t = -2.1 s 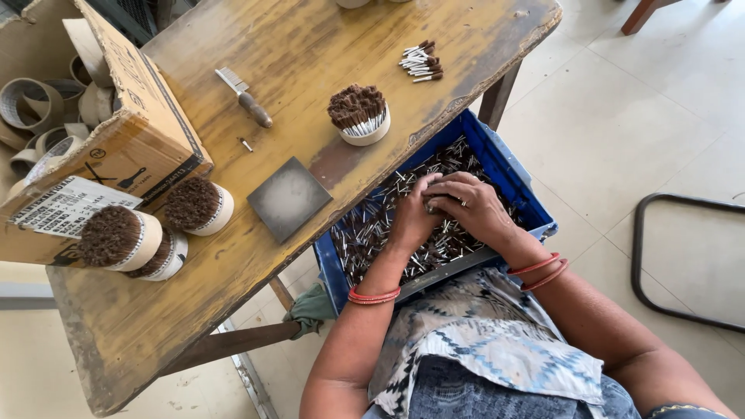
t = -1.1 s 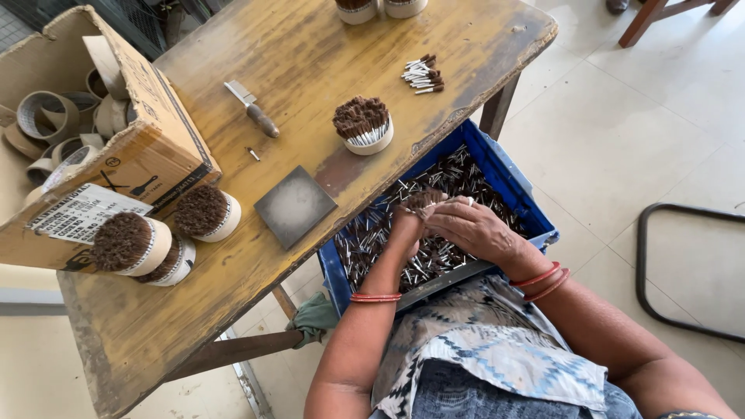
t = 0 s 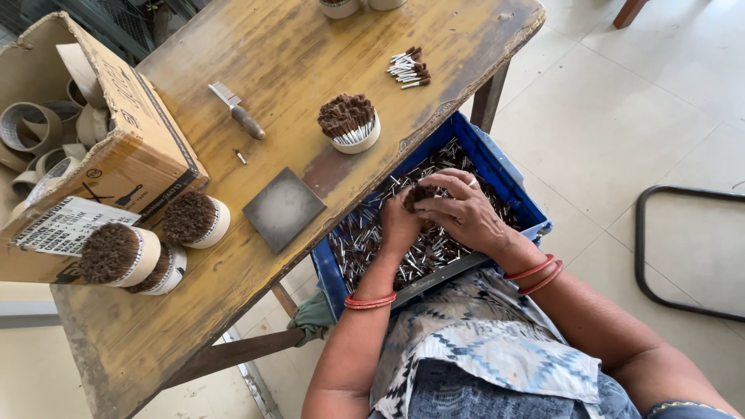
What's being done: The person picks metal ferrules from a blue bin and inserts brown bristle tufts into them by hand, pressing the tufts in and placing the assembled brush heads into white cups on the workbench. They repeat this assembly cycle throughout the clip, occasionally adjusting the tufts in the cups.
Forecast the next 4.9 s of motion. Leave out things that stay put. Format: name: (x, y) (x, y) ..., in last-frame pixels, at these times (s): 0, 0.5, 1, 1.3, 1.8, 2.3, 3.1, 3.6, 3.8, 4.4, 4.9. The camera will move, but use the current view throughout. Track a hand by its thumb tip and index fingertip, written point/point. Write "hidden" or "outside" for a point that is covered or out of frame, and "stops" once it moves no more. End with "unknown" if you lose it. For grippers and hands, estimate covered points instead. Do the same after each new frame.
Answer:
bunch of brown bristle tufts with metal ferrules: (420, 198) (412, 191) (419, 197) (409, 192) (395, 201) (392, 177) (322, 131) (297, 125) stops
left hand: (431, 201)/(426, 194) (426, 191)/(426, 184) (440, 209)/(441, 200) (429, 198)/(432, 189) (432, 219)/(428, 199) (416, 190)/(409, 164) (330, 132)/(327, 116) (312, 115)/(320, 119) (311, 116)/(320, 120) (318, 126)/(325, 122) (323, 121)/(273, 73)
right hand: (427, 217)/(418, 204) (435, 206)/(432, 195) (423, 198)/(421, 180) (438, 181)/(429, 186) (406, 227)/(383, 180) (407, 195)/(378, 146) (347, 119)/(341, 110) (354, 137)/(339, 136) (345, 134)/(340, 129) (311, 160)/(281, 67) (297, 147)/(280, 126)

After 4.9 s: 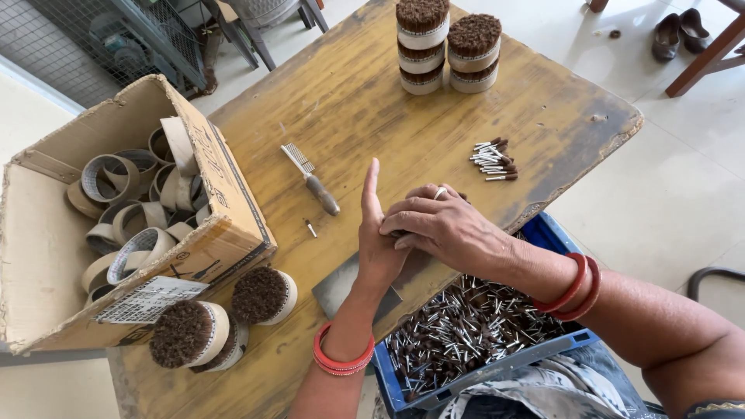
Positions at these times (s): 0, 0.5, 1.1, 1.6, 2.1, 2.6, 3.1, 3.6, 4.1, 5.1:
small bundle of brush tufts with silver ferrules: (494, 159) (494, 159) (494, 159) (494, 159) (494, 159) (482, 166) (427, 215) (424, 211) hidden hidden
left hand: (425, 221)/(373, 164) (454, 263)/(408, 170) (449, 250)/(401, 167) (439, 237)/(387, 168) (440, 232)/(387, 170) (431, 223)/(382, 170) (440, 222)/(429, 195) (420, 211)/(413, 204) (448, 243)/(400, 170) (451, 238)/(391, 161)
right hand: (403, 254)/(386, 229) (451, 237)/(444, 236) (451, 228)/(435, 224) (426, 278)/(401, 199) (494, 190)/(479, 131) (500, 164)/(487, 156) (443, 216)/(433, 202) (433, 214)/(418, 199) (481, 216)/(468, 209) (434, 244)/(413, 194)

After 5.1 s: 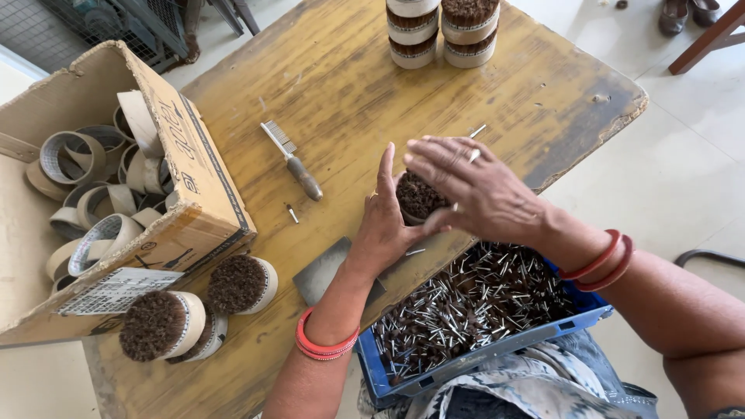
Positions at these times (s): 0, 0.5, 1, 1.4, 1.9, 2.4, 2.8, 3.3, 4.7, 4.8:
handful of loose ferruled brush tufts: hidden hidden hidden hidden (499, 272) (466, 278) (469, 274) (476, 259) (479, 255) (471, 264)
left hand: (445, 228)/(382, 144) (436, 234)/(371, 163) (470, 340)/(472, 303) (463, 297)/(505, 267) (497, 295)/(488, 271) (456, 248)/(468, 250) (483, 284)/(470, 255) (485, 268)/(466, 241) (480, 260)/(470, 244) (480, 269)/(469, 246)
right hand: (427, 235)/(405, 181) (456, 172)/(448, 131) (502, 270)/(499, 262) (514, 304)/(526, 305) (517, 290)/(512, 257) (479, 283)/(476, 269) (477, 281)/(471, 269) (489, 272)/(486, 251) (486, 278)/(482, 254) (483, 281)/(476, 260)

